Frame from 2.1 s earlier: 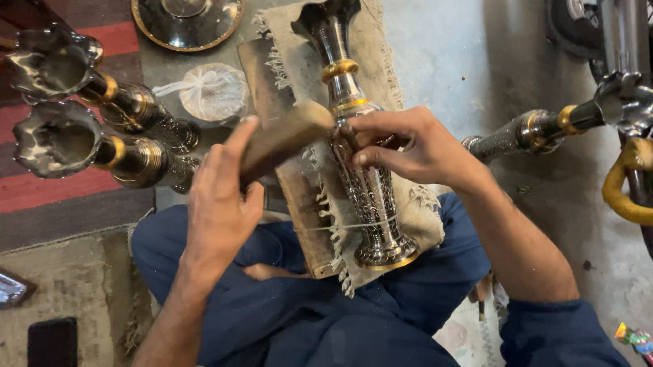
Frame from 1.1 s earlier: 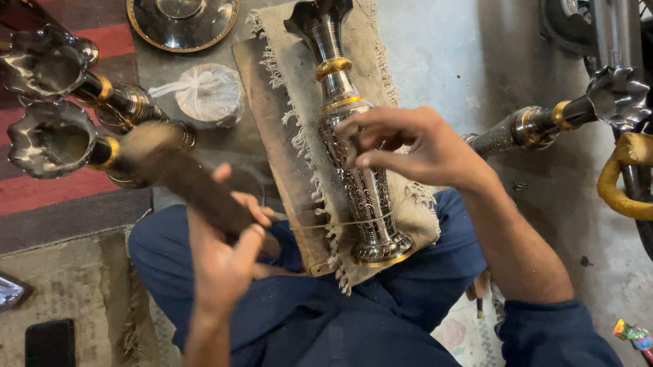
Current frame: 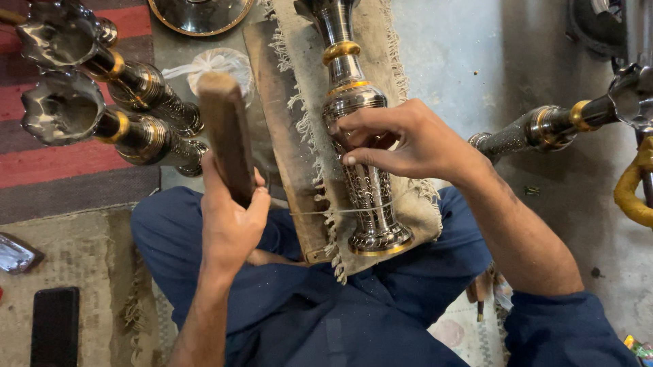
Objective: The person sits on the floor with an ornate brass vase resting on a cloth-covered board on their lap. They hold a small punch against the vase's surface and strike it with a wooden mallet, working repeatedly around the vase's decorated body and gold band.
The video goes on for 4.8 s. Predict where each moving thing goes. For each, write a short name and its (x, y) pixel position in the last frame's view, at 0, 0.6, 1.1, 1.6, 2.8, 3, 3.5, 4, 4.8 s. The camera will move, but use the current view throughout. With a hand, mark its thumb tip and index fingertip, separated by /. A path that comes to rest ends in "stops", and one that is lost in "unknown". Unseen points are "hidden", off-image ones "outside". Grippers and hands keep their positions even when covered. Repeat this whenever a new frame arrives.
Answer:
wooden stick mallet: (231, 145) (260, 152) (246, 148) (269, 158) (249, 150) (262, 152) (220, 156) (237, 181) (266, 163)
left hand: (261, 181)/(233, 142) (255, 183)/(238, 124) (260, 179)/(232, 119) (255, 184)/(254, 128) (262, 180)/(238, 116) (262, 185)/(245, 123) (255, 177)/(217, 135) (269, 211)/(255, 193) (265, 197)/(248, 147)
right hand: (352, 159)/(339, 128) (353, 160)/(336, 131) (353, 161)/(334, 130) (354, 162)/(338, 138) (359, 160)/(339, 134) (358, 154)/(343, 123) (352, 163)/(331, 136) (357, 152)/(340, 119) (344, 154)/(322, 125)

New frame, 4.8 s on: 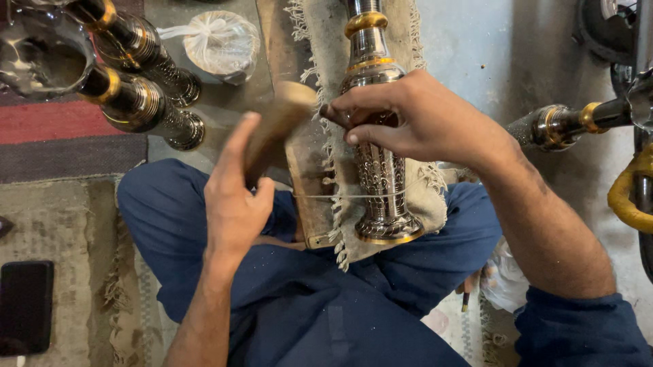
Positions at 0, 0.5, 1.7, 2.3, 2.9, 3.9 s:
wooden stick mallet: (267, 141) (248, 133) (272, 131) (250, 123) (245, 124) (255, 195)
small metal punch: (338, 118) (343, 110) (341, 109) (343, 110) (343, 113) (442, 81)
left hand: (264, 177)/(251, 122) (262, 177)/(238, 125) (260, 164)/(257, 103) (260, 164)/(250, 103) (254, 153)/(230, 98) (263, 194)/(254, 152)
right hand: (353, 138)/(332, 105) (354, 132)/(341, 94) (351, 130)/(339, 93) (356, 132)/(344, 95) (355, 132)/(341, 99) (427, 62)/(449, 64)

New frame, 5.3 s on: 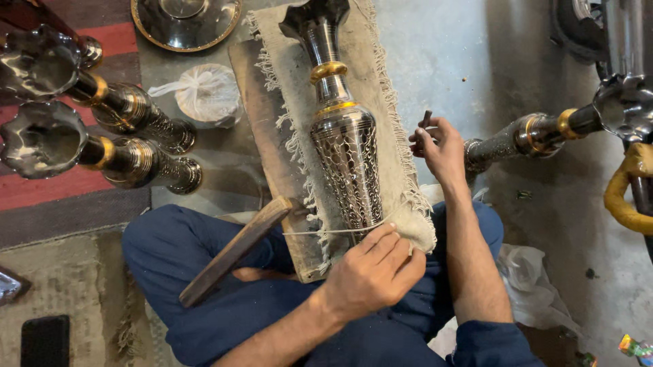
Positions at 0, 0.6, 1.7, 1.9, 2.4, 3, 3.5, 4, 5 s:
wooden stick mallet: (237, 251) (237, 251) (237, 251) (237, 251) (249, 225) (235, 79) (251, 89) (274, 70) (276, 55)
small metal punch: (423, 126) (427, 120) (426, 123) (393, 125) (373, 134) (366, 129) (369, 125) (362, 127) (359, 128)
left hand: (409, 263)/(414, 251) (407, 260)/(412, 250) (423, 264)/(422, 253) (386, 284)/(390, 269) (257, 253)/(250, 228) (229, 93)/(285, 43) (225, 126)/(257, 57) (249, 122)/(279, 36) (245, 112)/(278, 26)
right hand: (411, 119)/(414, 114) (410, 113)/(420, 97) (415, 132)/(427, 104) (383, 142)/(389, 106) (366, 152)/(370, 116) (358, 147)/(364, 115) (357, 145)/(365, 110) (354, 147)/(363, 112) (352, 148)/(360, 112)

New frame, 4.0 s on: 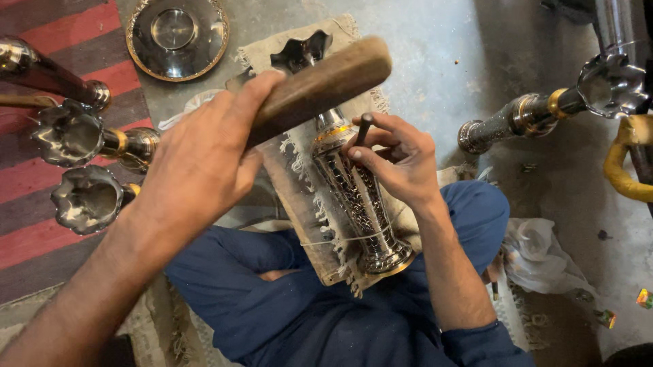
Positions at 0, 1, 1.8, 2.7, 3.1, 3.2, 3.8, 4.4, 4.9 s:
wooden stick mallet: (273, 110) (273, 98) (252, 127) (253, 127) (245, 133) (253, 128) (250, 122) (239, 127) (243, 127)
small metal punch: (361, 133) (358, 133) (366, 130) (355, 130) stops
left hand: (257, 152)/(273, 74) (252, 144)/(270, 68) (232, 155)/(252, 98) (247, 162)/(243, 86) (248, 159)/(249, 91) (244, 155)/(251, 90) (232, 147)/(254, 88) (233, 148)/(245, 86) (233, 160)/(244, 94)
right hand: (356, 152)/(360, 118) (354, 152)/(357, 118) (359, 148)/(361, 116) (353, 147)/(352, 110) (354, 148)/(356, 108) (354, 148)/(354, 110) (352, 148)/(349, 113) stops

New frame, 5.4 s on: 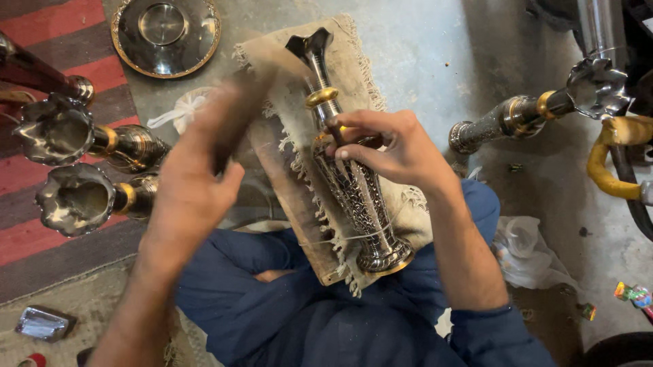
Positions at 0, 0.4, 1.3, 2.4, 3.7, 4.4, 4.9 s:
wooden stick mallet: (235, 114) (217, 179) (227, 146) (249, 141) (225, 142) (225, 189) (253, 136)
small metal punch: (337, 136) (353, 120) (323, 134) (327, 126) (324, 130) (365, 112) (356, 117)
left hand: (240, 161)/(230, 96) (273, 206)/(252, 166) (245, 184)/(219, 131) (237, 174)/(223, 116) (236, 179)/(222, 120) (281, 207)/(256, 179) (239, 187)/(227, 140)
right hand: (347, 154)/(338, 124) (354, 137)/(349, 103) (337, 150)/(321, 122) (336, 145)/(324, 112) (334, 146)/(318, 115) (361, 134)/(359, 100) (350, 137)/(357, 100)

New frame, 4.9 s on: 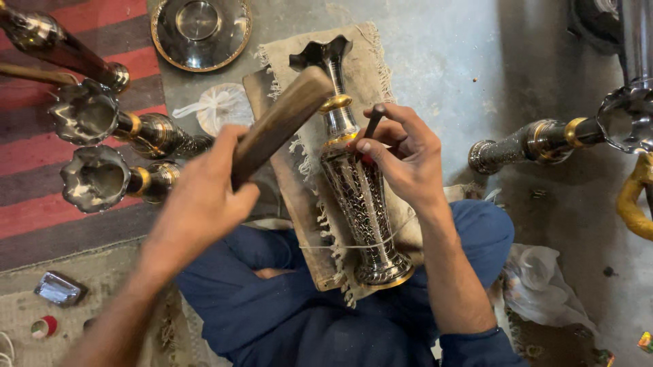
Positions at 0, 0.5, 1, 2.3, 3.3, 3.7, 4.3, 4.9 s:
wooden stick mallet: (267, 135) (271, 102) (241, 108) (263, 93) (244, 171) (241, 130) (257, 133) (249, 119)
small metal punch: (371, 125) (374, 119) (368, 124) (363, 126) (352, 130) (353, 130) (347, 137) (346, 141)
left hand: (249, 182)/(242, 136) (242, 129)/(284, 61) (237, 123)/(280, 64) (244, 126)/(270, 45) (290, 197)/(270, 157) (264, 181)/(246, 157) (245, 170)/(250, 101) (249, 166)/(232, 93)
right hand: (363, 144)/(374, 108) (363, 139)/(374, 105) (362, 141)/(373, 105) (359, 144)/(359, 112) (359, 149)/(351, 113) (355, 154)/(353, 112) (350, 158)/(346, 122) (350, 162)/(343, 126)

